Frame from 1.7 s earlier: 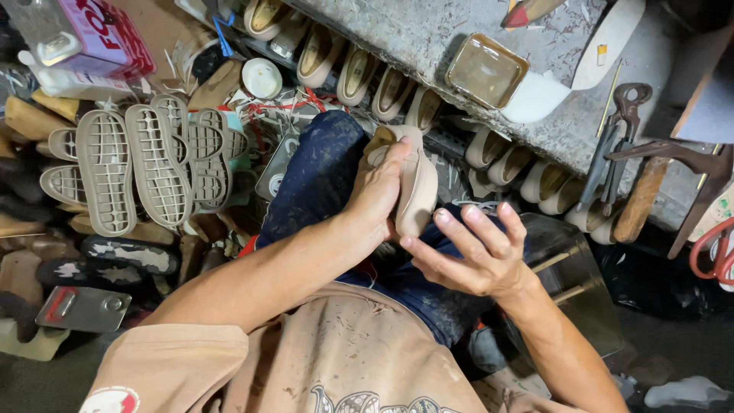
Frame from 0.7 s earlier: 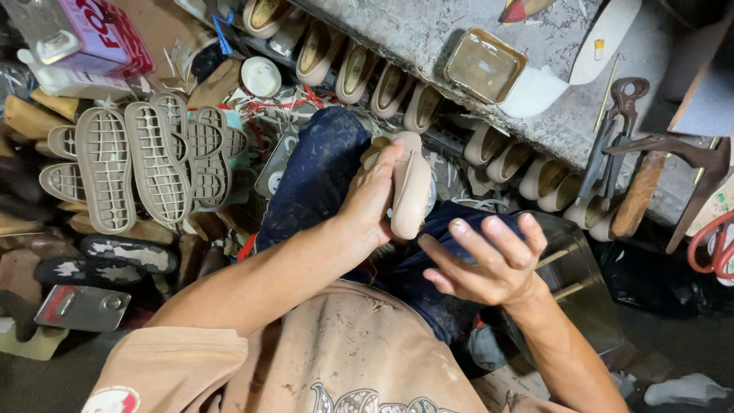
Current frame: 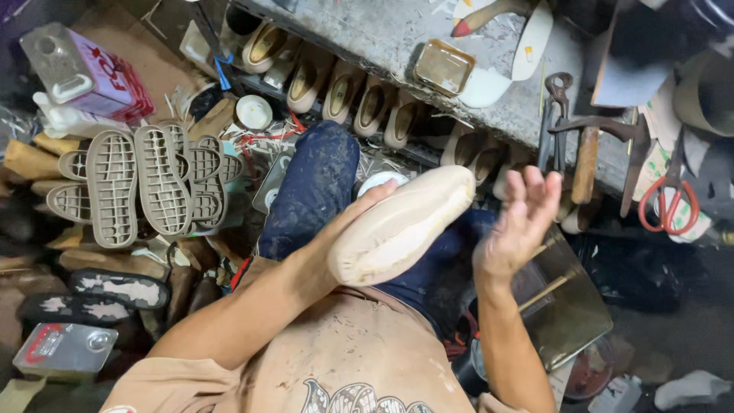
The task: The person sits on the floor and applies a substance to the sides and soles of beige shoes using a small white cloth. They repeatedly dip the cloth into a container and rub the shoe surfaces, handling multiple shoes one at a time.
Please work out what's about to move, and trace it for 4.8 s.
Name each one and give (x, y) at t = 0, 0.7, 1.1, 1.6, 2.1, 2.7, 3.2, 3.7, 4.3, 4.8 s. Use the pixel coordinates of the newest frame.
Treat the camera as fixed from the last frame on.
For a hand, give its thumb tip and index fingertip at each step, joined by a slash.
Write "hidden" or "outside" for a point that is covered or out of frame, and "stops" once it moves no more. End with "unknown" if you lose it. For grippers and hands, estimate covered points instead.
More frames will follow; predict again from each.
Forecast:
beige loafer shoe: (401, 226) (333, 149) (352, 157) (383, 153) (399, 166) (400, 185) (388, 197) (395, 279) (434, 166) (419, 140)
left hand: (401, 183)/(414, 209) (305, 144)/(340, 134) (328, 137)/(348, 157) (363, 144)/(375, 137) (378, 158)/(388, 150) (376, 173)/(387, 158) (372, 194)/(382, 172) (414, 231)/(431, 239) (356, 199)/(358, 174) (354, 211)/(350, 174)
right hand: (523, 210)/(558, 185) (432, 158)/(468, 118) (430, 103)/(441, 71) (465, 118)/(471, 91) (422, 211)/(422, 189) (448, 201)/(434, 168) (466, 179)/(444, 159) (429, 278)/(391, 260) (443, 176)/(452, 169) (426, 132)/(433, 136)

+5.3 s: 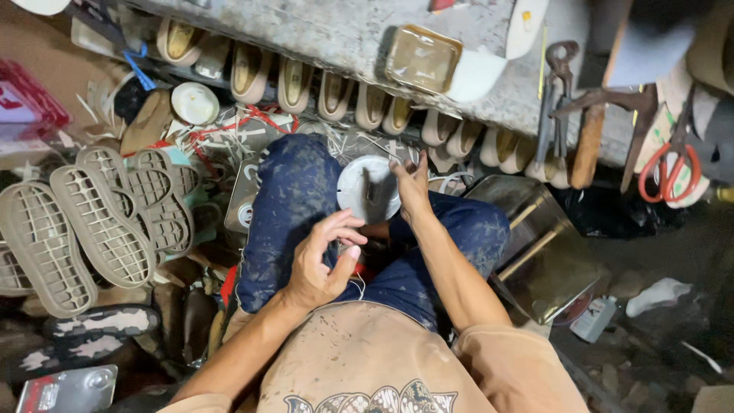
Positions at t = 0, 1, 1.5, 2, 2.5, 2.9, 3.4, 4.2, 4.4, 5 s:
beige loafer shoe: (437, 126) (437, 126) (437, 126) (437, 126) (437, 126) (437, 126) (437, 126) (440, 137) (436, 138) (433, 189)
left hand: (357, 254)/(352, 217) (353, 220)/(345, 178) (355, 218)/(346, 176) (356, 210)/(349, 167) (352, 213)/(346, 172) (350, 206)/(344, 165) (348, 207)/(341, 166) (360, 210)/(353, 172) (360, 213)/(354, 175) (388, 246)/(374, 204)
right hand: (395, 168)/(428, 156) (478, 277)/(514, 268) (432, 223)/(451, 189) (417, 198)/(426, 167) (415, 201)/(420, 173) (412, 196)/(415, 171) (413, 198)/(415, 174) (436, 116)/(441, 126) (433, 116)/(439, 125) (435, 207)/(459, 183)

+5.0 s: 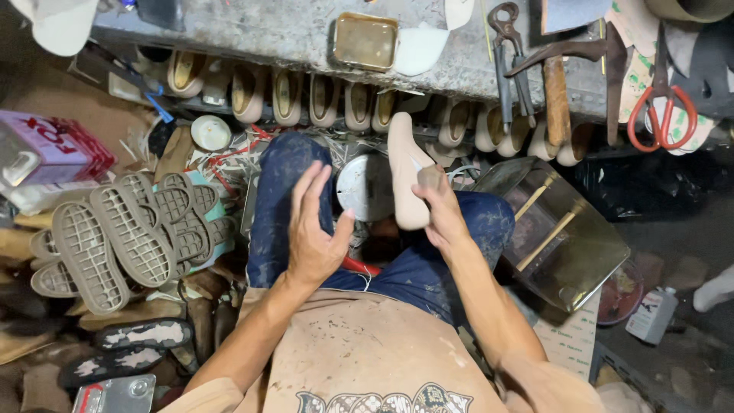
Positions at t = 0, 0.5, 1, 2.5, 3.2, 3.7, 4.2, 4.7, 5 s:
beige loafer shoe: (409, 172) (304, 207) (273, 185) (299, 213) (266, 186) (261, 149) (290, 162) (293, 178) (291, 179)
left hand: (349, 216)/(328, 175) (299, 206)/(306, 175) (256, 183)/(286, 158) (318, 265)/(316, 185) (269, 191)/(288, 143) (256, 138)/(274, 105) (307, 160)/(313, 113) (311, 169)/(321, 125) (309, 172)/(320, 129)
right hand: (413, 189)/(439, 166) (375, 176)/(399, 119) (364, 80)/(376, 45) (371, 222)/(359, 180) (377, 95)/(393, 38) (381, 83)/(386, 49) (347, 194)/(338, 146) (351, 231)/(340, 207) (348, 236)/(332, 215)

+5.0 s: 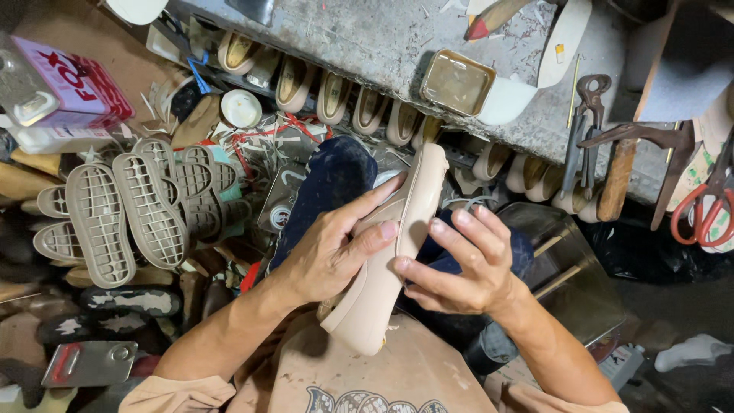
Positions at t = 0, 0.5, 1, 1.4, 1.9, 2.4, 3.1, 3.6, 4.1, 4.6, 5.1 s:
beige loafer shoe: (390, 250) (390, 258) (385, 253) (373, 199) (381, 177) (408, 194) (402, 195) (381, 176) (383, 155) (413, 170) (418, 186)
left hand: (399, 236)/(409, 181) (398, 253)/(411, 198) (390, 239)/(400, 189) (366, 184)/(371, 143) (387, 153)/(378, 117) (402, 187)/(399, 131) (401, 193)/(397, 136) (376, 164)/(373, 122) (381, 141)/(375, 98) (409, 169)/(405, 113) (415, 191)/(414, 130)
right hand: (412, 296)/(402, 272) (438, 282)/(423, 248) (458, 222)/(445, 178) (446, 130)/(467, 80) (474, 142)/(483, 125) (426, 288)/(415, 239) (428, 280)/(414, 233) (443, 128)/(463, 82) (472, 136)/(483, 119) (429, 297)/(412, 254) (445, 279)/(427, 231)

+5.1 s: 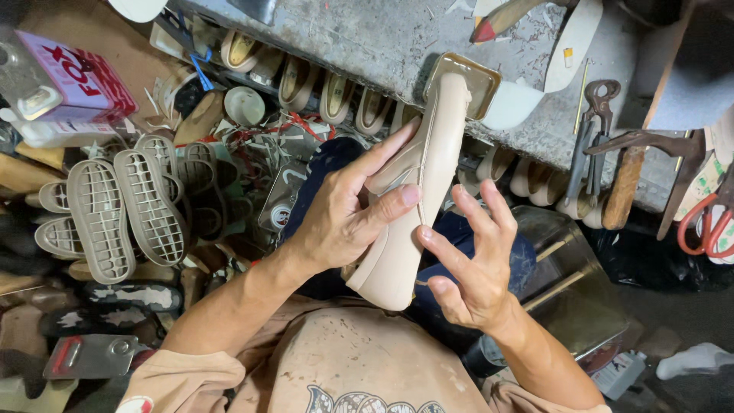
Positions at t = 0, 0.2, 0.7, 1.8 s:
beige loafer shoe: (416, 193) (413, 194) (401, 206) (388, 187)
left hand: (413, 199)/(414, 135) (410, 196)/(408, 133) (409, 191)/(405, 140) (391, 158)/(388, 143)
right hand: (442, 288)/(425, 239) (433, 319)/(411, 267) (428, 334)/(409, 282) (475, 167)/(479, 146)

